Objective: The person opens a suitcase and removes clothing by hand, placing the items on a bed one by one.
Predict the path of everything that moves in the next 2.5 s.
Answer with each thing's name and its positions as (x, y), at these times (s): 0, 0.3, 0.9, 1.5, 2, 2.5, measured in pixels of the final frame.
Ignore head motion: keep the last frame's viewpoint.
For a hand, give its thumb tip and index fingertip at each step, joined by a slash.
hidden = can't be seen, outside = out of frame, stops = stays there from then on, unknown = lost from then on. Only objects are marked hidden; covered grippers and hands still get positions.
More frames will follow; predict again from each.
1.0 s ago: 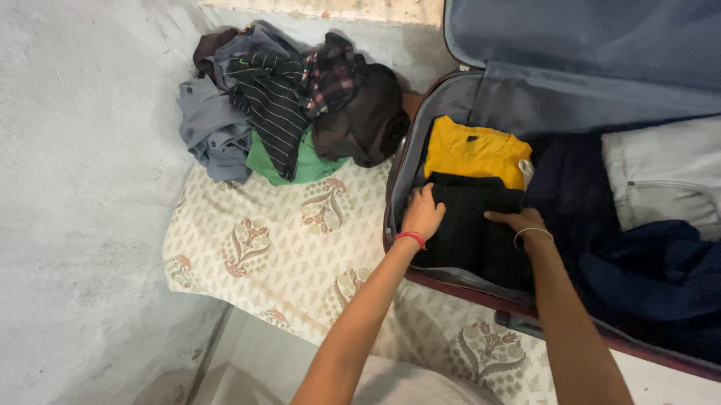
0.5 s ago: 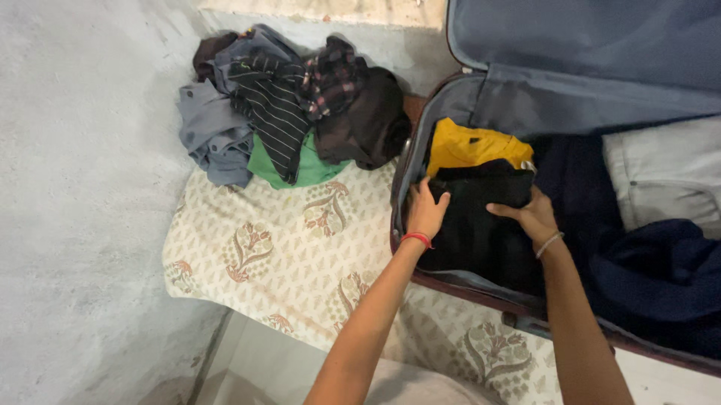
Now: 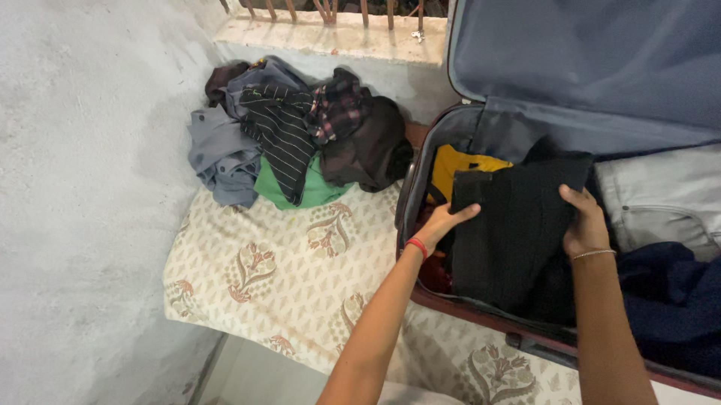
folded black pants: (514, 228) (495, 219) (512, 205) (426, 169) (308, 147) (242, 98)
left hand: (478, 208)/(471, 201) (455, 192)/(450, 188) (467, 191)/(459, 179) (377, 147)/(379, 148) (257, 136)/(268, 133) (198, 118)/(212, 114)
right hand: (564, 190)/(558, 175) (529, 208)/(541, 204) (528, 213)/(554, 196) (457, 161)/(474, 154) (335, 141)/(364, 125) (279, 100)/(296, 83)

